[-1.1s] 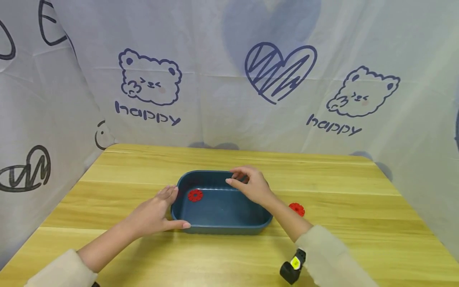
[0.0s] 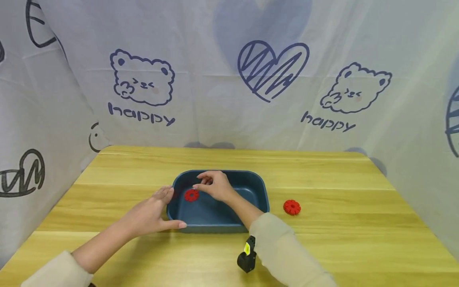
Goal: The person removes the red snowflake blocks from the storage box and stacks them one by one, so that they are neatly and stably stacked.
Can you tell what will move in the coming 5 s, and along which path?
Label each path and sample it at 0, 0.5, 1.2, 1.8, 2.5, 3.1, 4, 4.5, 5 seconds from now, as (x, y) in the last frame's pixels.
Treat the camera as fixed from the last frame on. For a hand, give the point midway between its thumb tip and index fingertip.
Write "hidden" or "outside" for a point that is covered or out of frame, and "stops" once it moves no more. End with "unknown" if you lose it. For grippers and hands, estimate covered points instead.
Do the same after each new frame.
red snowflake block: (191, 195) (191, 195) (192, 196) (193, 199) (203, 198) (212, 196) (226, 199) (231, 198) (235, 198)
right hand: (196, 181) (195, 190) (195, 194) (197, 195) (206, 196) (215, 193) (228, 197) (232, 197) (237, 197)

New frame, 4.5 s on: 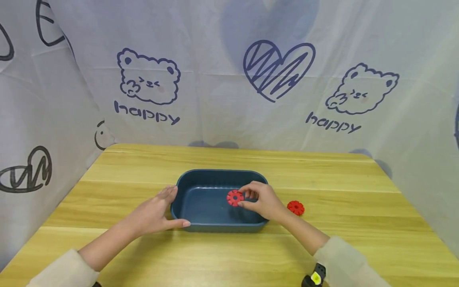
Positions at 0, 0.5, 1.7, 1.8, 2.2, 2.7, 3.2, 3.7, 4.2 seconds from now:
red snowflake block: (235, 198) (240, 198) (277, 198) (281, 198) (294, 200) (296, 205) stops
right hand: (236, 196) (241, 197) (278, 197) (281, 197) (293, 200) (295, 203) stops

